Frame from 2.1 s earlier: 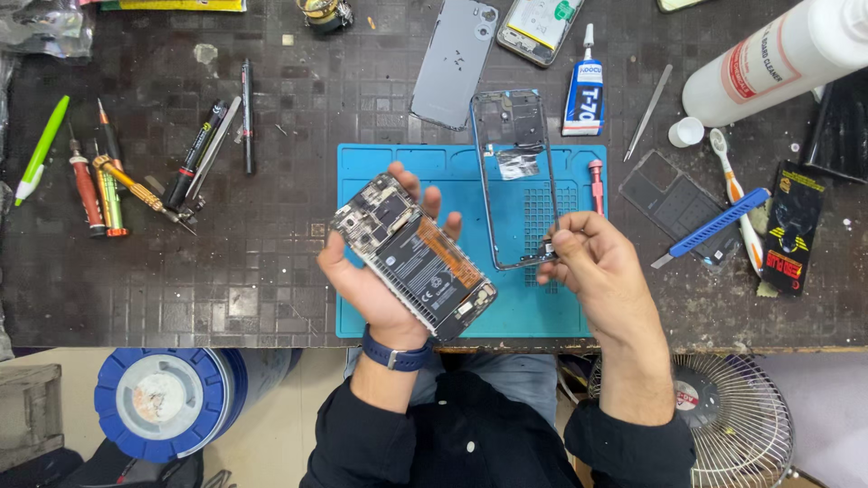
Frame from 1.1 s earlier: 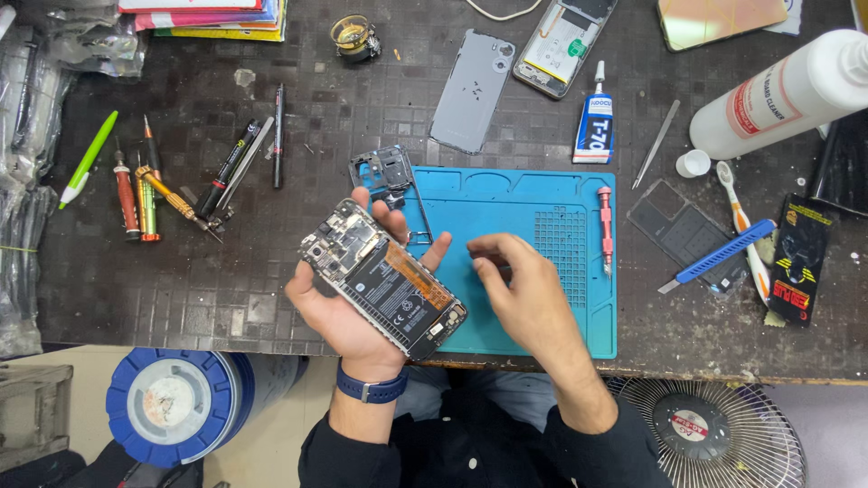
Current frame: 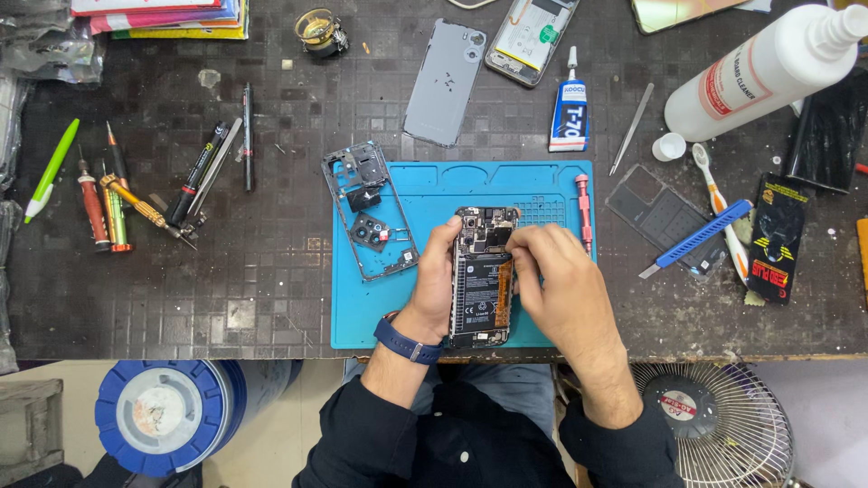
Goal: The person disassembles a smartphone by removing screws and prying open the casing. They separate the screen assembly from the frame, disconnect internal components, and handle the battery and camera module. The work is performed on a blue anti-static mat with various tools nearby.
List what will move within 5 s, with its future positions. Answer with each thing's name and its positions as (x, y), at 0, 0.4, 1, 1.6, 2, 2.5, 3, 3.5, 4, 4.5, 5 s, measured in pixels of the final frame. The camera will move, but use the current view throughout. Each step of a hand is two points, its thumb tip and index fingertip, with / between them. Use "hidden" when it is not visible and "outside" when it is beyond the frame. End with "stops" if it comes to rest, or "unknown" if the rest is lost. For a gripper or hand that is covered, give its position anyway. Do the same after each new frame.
opened smartphone with black screen and exposed battery: (483, 278) (484, 278) (479, 273) (475, 269) (474, 267) (472, 268) (458, 261) (508, 274) (474, 282) (480, 293) (482, 296)
blue utility knife: (700, 236) (700, 236) (700, 236) (700, 236) (700, 236) (700, 236) (700, 236) (700, 236) (700, 236) (688, 215) (763, 281)
left hand: (454, 216)/(509, 220) (457, 218)/(511, 226) (441, 215)/(507, 205) (430, 216)/(494, 196) (432, 217)/(495, 197) (426, 216)/(490, 193) (407, 218)/(454, 185) (454, 274)/(486, 213) (412, 207)/(510, 224) (427, 216)/(521, 244) (432, 219)/(526, 248)
right hand: (516, 251)/(515, 242) (517, 250)/(516, 244) (536, 273)/(544, 266) (515, 326)/(521, 313) (511, 324)/(520, 312) (522, 325)/(524, 315) (469, 356)/(498, 302) (508, 319)/(507, 293) (497, 329)/(485, 308) (670, 249)/(709, 245) (715, 273)/(715, 269)

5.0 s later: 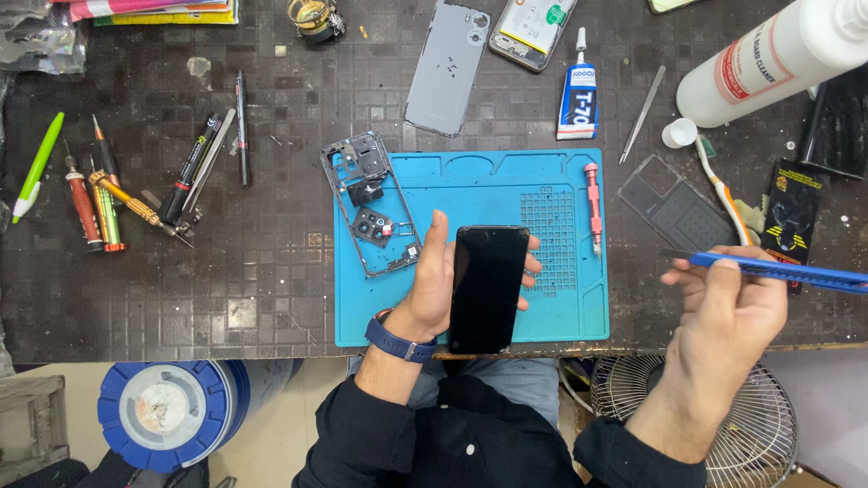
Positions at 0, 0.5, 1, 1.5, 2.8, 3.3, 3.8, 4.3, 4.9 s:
opened smartphone with black screen and exposed battery: (487, 289) (488, 292) (491, 307) (489, 309) (491, 314) (522, 279) (512, 284) (506, 274) (499, 283)
blue utility knife: (776, 271) (633, 259) (619, 224) (621, 242) (617, 203) (692, 214) (647, 186) (667, 260) (624, 213)
left hand: (435, 211)/(531, 239) (450, 222)/(529, 243) (471, 256)/(530, 280) (470, 255)/(524, 288) (477, 275)/(533, 292) (503, 278)/(561, 260) (495, 277)/(544, 273) (571, 295)/(488, 276) (552, 286)/(477, 279)
right hand: (723, 261)/(723, 257) (551, 242)/(564, 231) (522, 249)/(550, 228) (515, 258)/(548, 241) (511, 276)/(510, 259) (543, 286)/(543, 270) (534, 280)/(533, 272) (522, 278)/(532, 264) (514, 271)/(517, 264)

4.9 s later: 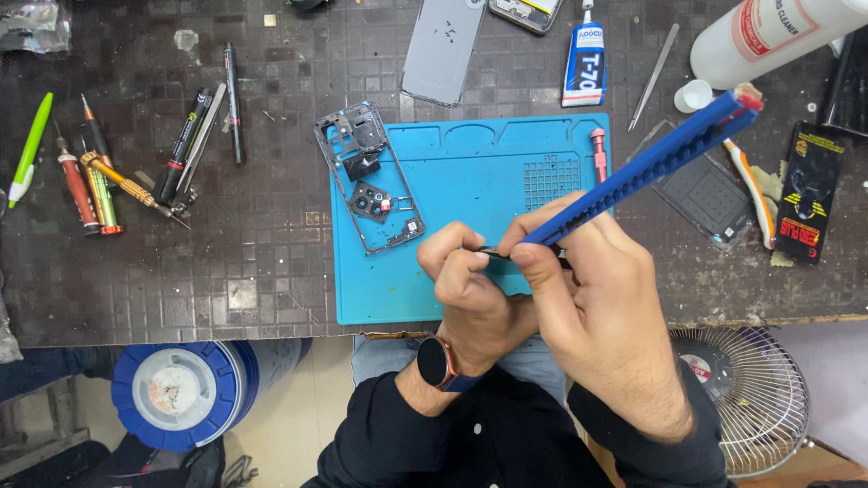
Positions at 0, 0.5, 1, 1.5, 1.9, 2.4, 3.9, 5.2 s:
opened smartphone with black screen and exposed battery: (503, 259) (492, 261) (505, 260) (506, 261) (491, 271) (503, 263) (505, 260) (522, 258)
blue utility knife: (635, 174) (651, 227) (643, 380) (614, 387) (669, 325) (622, 387) (660, 357) (637, 172)
left hand: (559, 262)/(480, 255) (559, 257)/(464, 252) (558, 267)/(460, 253) (551, 271)/(465, 258) (555, 272)/(465, 263) (551, 274)/(463, 259) (563, 268)/(477, 258) (549, 254)/(472, 258)
right hand: (519, 245)/(522, 239) (509, 261)/(511, 249) (509, 285)/(540, 275) (491, 287)/(511, 280) (503, 272)/(517, 260) (485, 273)/(506, 271) (508, 273)/(513, 270) (495, 257)/(501, 241)

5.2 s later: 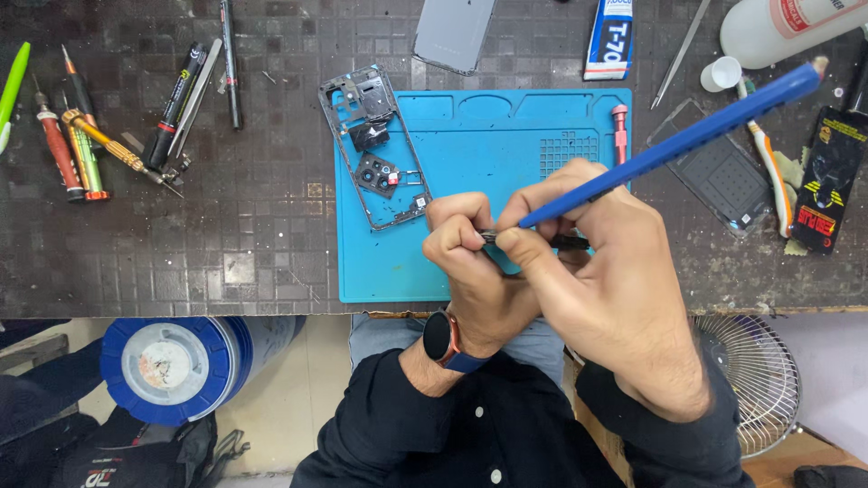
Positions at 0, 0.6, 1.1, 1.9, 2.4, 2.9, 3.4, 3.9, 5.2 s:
opened smartphone with black screen and exposed battery: (532, 240) (533, 239) (523, 241) (498, 240) (498, 237) (498, 238) (485, 237) (487, 246) (494, 228)
blue utility knife: (665, 152) (647, 131) (746, 202) (642, 362) (663, 360) (677, 354) (637, 402) (624, 274) (659, 372)
left hand: (559, 237)/(481, 239) (558, 237)/(478, 240) (579, 236)/(476, 228) (558, 241)/(477, 241) (585, 256)/(482, 241) (590, 254)/(482, 241) (554, 241)/(479, 236) (549, 227)/(479, 228) (587, 245)/(485, 227)
right hand: (507, 238)/(514, 222) (505, 233)/(513, 229) (615, 232)/(586, 233) (510, 293)/(526, 263) (528, 300)/(525, 254) (528, 294)/(527, 252) (512, 267)/(511, 249) (491, 238)/(491, 213) (521, 272)/(521, 247)

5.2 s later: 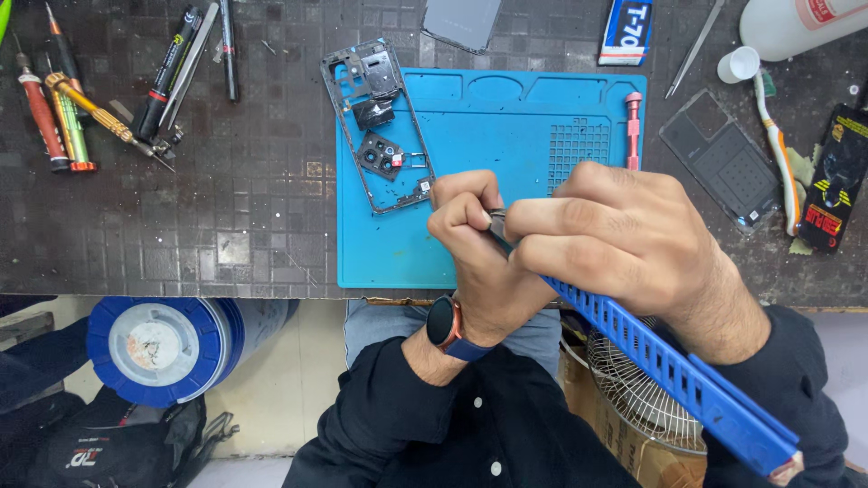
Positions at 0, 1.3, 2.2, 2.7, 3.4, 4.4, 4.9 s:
opened smartphone with black screen and exposed battery: (498, 217) hidden (529, 204) (502, 219) (507, 224) (483, 224) (499, 233)
blue utility knife: (665, 369) (580, 161) (573, 90) (661, 165) (664, 150) (716, 163) (742, 238)
left hand: (592, 237)/(489, 216) (567, 212)/(489, 197) (567, 210)/(484, 199) (574, 218)/(487, 204) (584, 237)/(477, 216) (575, 236)/(511, 223) (570, 245)/(515, 237)
right hand: (526, 262)/(528, 236) (506, 210)/(511, 193) (511, 203)/(513, 178) (493, 202)/(510, 185) (538, 221)/(536, 208) (560, 233)/(541, 233) (583, 249)/(549, 231)

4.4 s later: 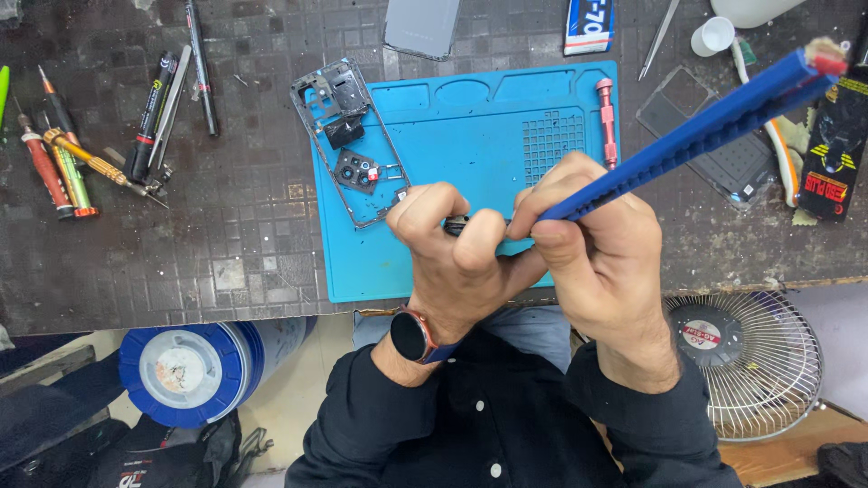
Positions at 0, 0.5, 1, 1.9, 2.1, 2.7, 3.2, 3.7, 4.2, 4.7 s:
opened smartphone with black screen and exposed battery: (468, 226) (486, 233) (487, 230) (478, 234) (477, 239) (477, 245) (476, 246) (471, 245) (469, 251) (462, 233)
blue utility knife: (685, 142) (722, 216) (702, 236) (682, 244) (666, 254) (632, 271) (612, 277) (610, 293) (609, 297) (798, 157)
left hand: (565, 229)/(492, 223) (561, 238)/(499, 237) (562, 226)/(498, 240) (542, 216)/(492, 228) (526, 224)/(489, 236) (518, 259)/(488, 242) (536, 248)/(489, 238) (529, 245)/(507, 256) (532, 251)/(510, 268) (522, 235)/(508, 240)
right hand: (534, 230)/(523, 230) (559, 244)/(531, 227) (567, 247)/(543, 227) (559, 257)/(536, 236) (546, 265)/(534, 245) (528, 261)/(525, 243) (513, 247)/(518, 245) (513, 256)/(517, 249) (513, 257)/(515, 252) (702, 205)/(670, 218)

